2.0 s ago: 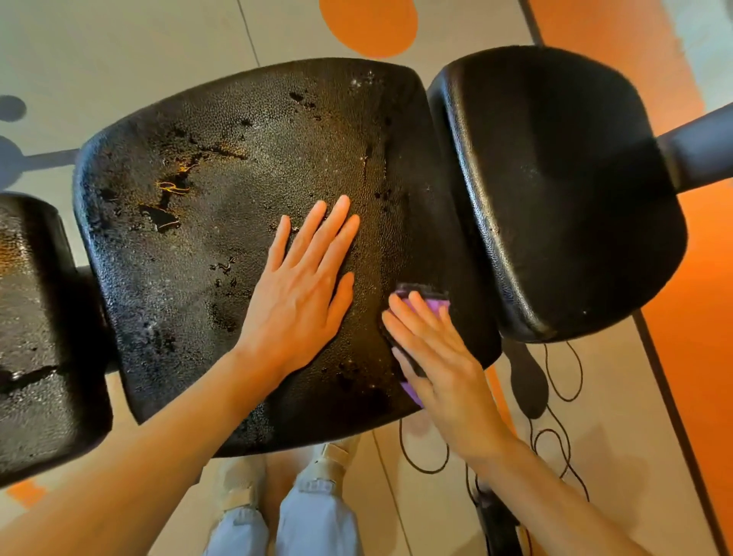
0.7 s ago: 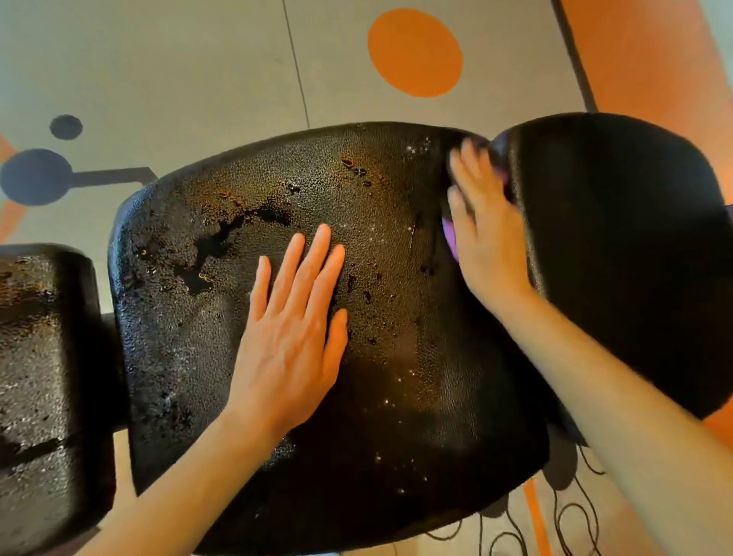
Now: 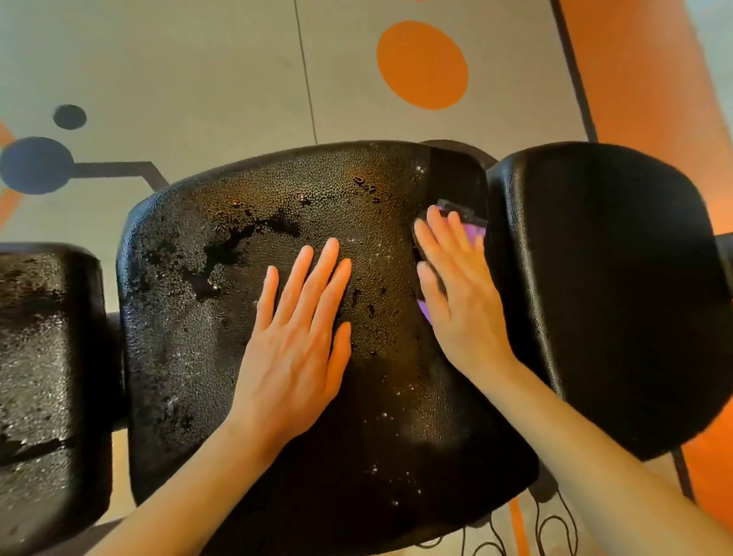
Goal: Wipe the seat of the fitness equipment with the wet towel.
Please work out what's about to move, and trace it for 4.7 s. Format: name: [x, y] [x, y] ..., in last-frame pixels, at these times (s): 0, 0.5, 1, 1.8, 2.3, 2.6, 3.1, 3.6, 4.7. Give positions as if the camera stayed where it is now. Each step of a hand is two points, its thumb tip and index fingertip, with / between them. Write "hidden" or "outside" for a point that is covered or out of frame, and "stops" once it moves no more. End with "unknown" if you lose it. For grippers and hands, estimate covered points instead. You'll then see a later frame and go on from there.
purple towel with black trim: [451, 258] [421, 160] [400, 229] [377, 263] [353, 236] [370, 368] [385, 319] [413, 264] [374, 369]
left hand: [344, 323]/[343, 260] [345, 323]/[341, 261] [345, 322]/[341, 260] [315, 337]/[299, 264] [300, 342]/[274, 276] [296, 344]/[272, 278] [299, 342]/[273, 278] [299, 341]/[273, 278] [266, 430]/[255, 360]
right hand: [424, 260]/[425, 214] [392, 155]/[400, 113] [374, 240]/[373, 194] [348, 285]/[340, 235] [320, 248]/[315, 202] [335, 390]/[329, 337] [351, 327]/[347, 279] [384, 278]/[390, 232] [339, 372]/[351, 323]

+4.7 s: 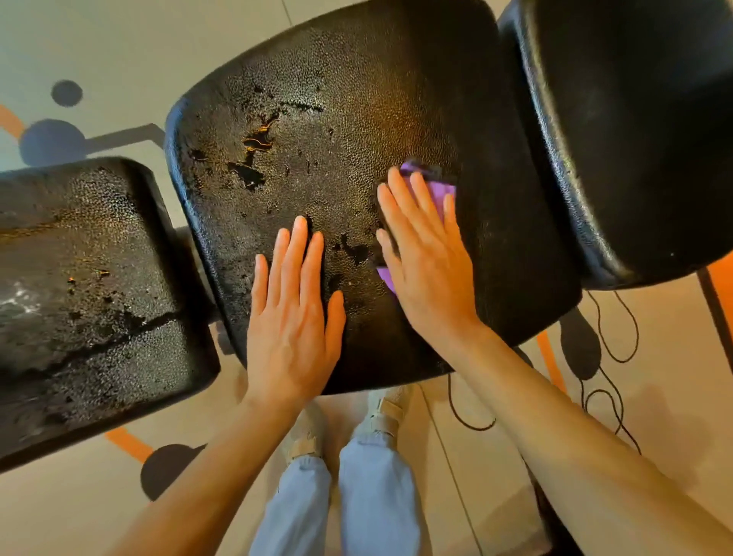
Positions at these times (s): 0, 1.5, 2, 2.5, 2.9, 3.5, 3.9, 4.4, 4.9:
purple towel with black trim: [417, 224] [396, 283] [333, 203] [347, 260] [336, 262] [312, 287] [281, 275] [245, 263] [259, 337]
left hand: [333, 288]/[310, 233] [276, 290]/[253, 235] [278, 290]/[258, 236] [278, 293]/[259, 237] [224, 280]/[209, 221] [151, 288]/[126, 231] [149, 287]/[124, 228] stops
right hand: [386, 230]/[388, 187] [367, 287]/[363, 244] [306, 222]/[308, 174] [321, 275]/[316, 228] [311, 277]/[306, 231] [282, 297]/[279, 249] [253, 285]/[247, 240] [229, 288]/[212, 245] [247, 373]/[220, 324]

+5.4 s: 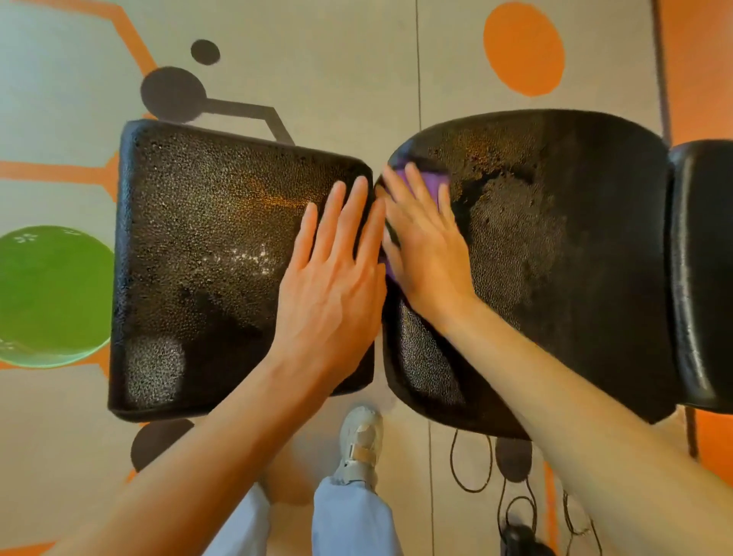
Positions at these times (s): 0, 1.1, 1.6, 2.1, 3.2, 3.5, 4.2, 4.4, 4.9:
purple towel with black trim: [415, 213] [465, 227] [504, 170] [540, 137] [564, 232] [547, 318] [634, 517] [642, 531] [627, 501]
left hand: [373, 258]/[370, 195] [355, 226]/[347, 165] [356, 227]/[347, 169] [357, 227]/[349, 168] [357, 224]/[350, 162] [384, 261]/[384, 194] [565, 431]/[594, 380] [578, 449]/[611, 416] [571, 438]/[610, 417]
right hand: [386, 225]/[381, 188] [436, 232]/[451, 188] [476, 168]/[490, 129] [512, 131]/[537, 96] [536, 226]/[556, 191] [521, 321]/[535, 277] [631, 513]/[650, 468] [639, 517]/[671, 491] [636, 495]/[657, 475]

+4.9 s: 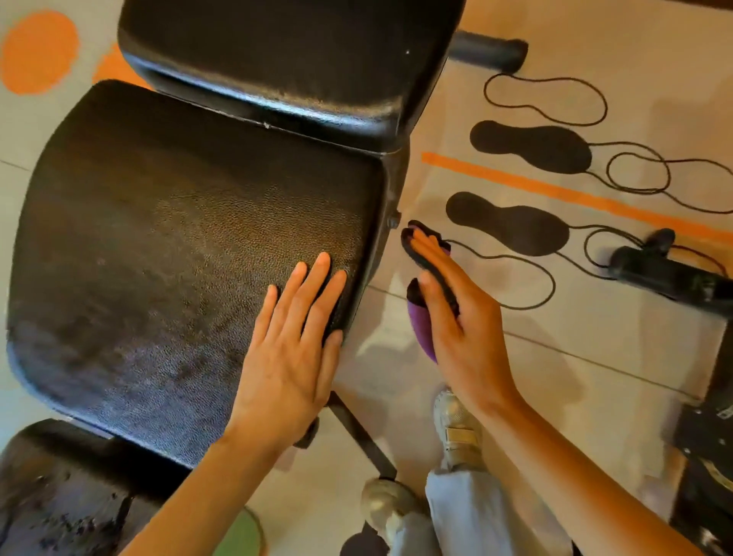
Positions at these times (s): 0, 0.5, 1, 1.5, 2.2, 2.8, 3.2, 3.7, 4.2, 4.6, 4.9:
purple towel with black trim: [426, 292] [364, 255] [371, 210] [349, 315] [289, 424] [335, 320] [306, 385] [256, 455] [308, 385] [192, 494] [128, 514]
left hand: [337, 326]/[337, 268] [333, 326]/[339, 271] [323, 325]/[334, 270] [325, 325]/[333, 271] [267, 393]/[283, 347] [258, 390]/[273, 347] [211, 425]/[217, 373] [210, 428]/[217, 370] [212, 425]/[212, 372] [118, 490]/[117, 433] [46, 546]/[31, 491]
right hand: [423, 280]/[417, 240] [366, 239]/[381, 201] [381, 197]/[393, 165] [350, 303]/[372, 263] [276, 419]/[308, 378] [334, 326]/[363, 291] [307, 385]/[346, 353] [249, 452]/[294, 420] [299, 384]/[340, 345] [188, 486]/[188, 423] [120, 520]/[98, 471]

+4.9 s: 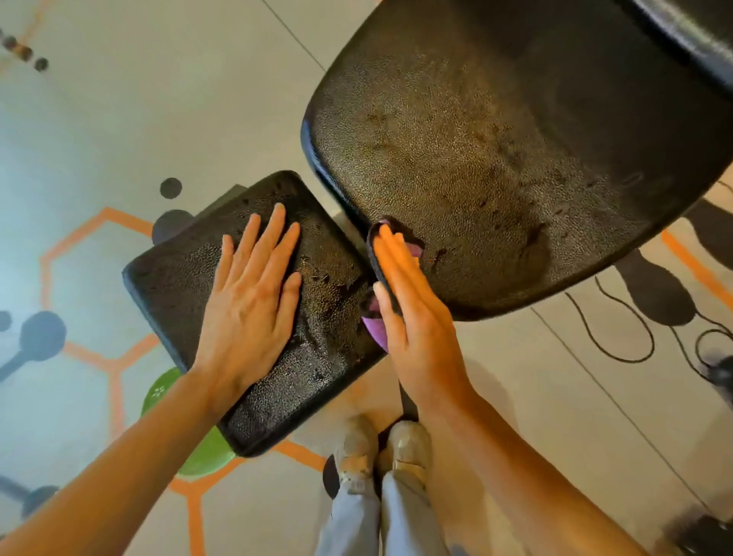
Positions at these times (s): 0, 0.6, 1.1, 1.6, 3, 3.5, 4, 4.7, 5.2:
purple towel with black trim: [388, 284] [358, 285] [347, 273] [367, 298] [267, 197] [287, 229] [250, 232] [278, 285] [289, 328]
left hand: [297, 270]/[296, 221] [296, 272]/[291, 223] [295, 270]/[290, 221] [251, 280]/[234, 226] [224, 286]/[208, 240] [202, 292]/[170, 243] [189, 300]/[156, 255] stops
right hand: [380, 285]/[384, 235] [341, 287]/[342, 241] [333, 284]/[335, 235] [353, 303]/[348, 260] [245, 187]/[248, 155] [271, 244]/[271, 198] [238, 250]/[227, 211] [267, 302]/[257, 257] [284, 361]/[263, 311]

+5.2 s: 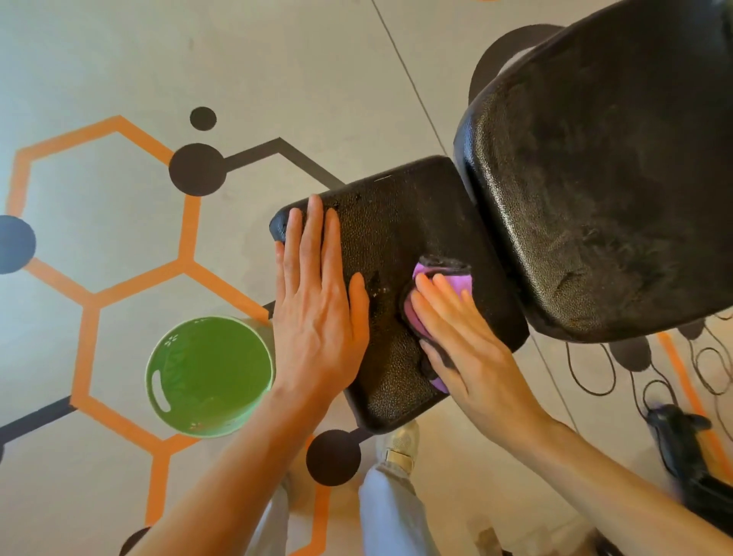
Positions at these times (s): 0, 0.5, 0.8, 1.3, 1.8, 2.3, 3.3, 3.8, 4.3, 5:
purple towel with black trim: [438, 315] [415, 292] [420, 340] [468, 254] [493, 294] [464, 349] [388, 432] [426, 399] [486, 364] [404, 421]
left hand: [350, 269]/[322, 212] [350, 269]/[323, 214] [351, 271]/[325, 215] [368, 270]/[378, 210] [384, 274]/[414, 239] [381, 274]/[411, 240] [406, 376]/[454, 344] unknown
right hand: [421, 346]/[413, 293] [400, 306]/[397, 259] [394, 362]/[401, 305] [450, 251]/[462, 216] [467, 294]/[492, 263] [443, 328]/[481, 309] [391, 438]/[442, 409] [449, 418]/[477, 385] [514, 384]/[531, 353] [409, 403]/[390, 387]

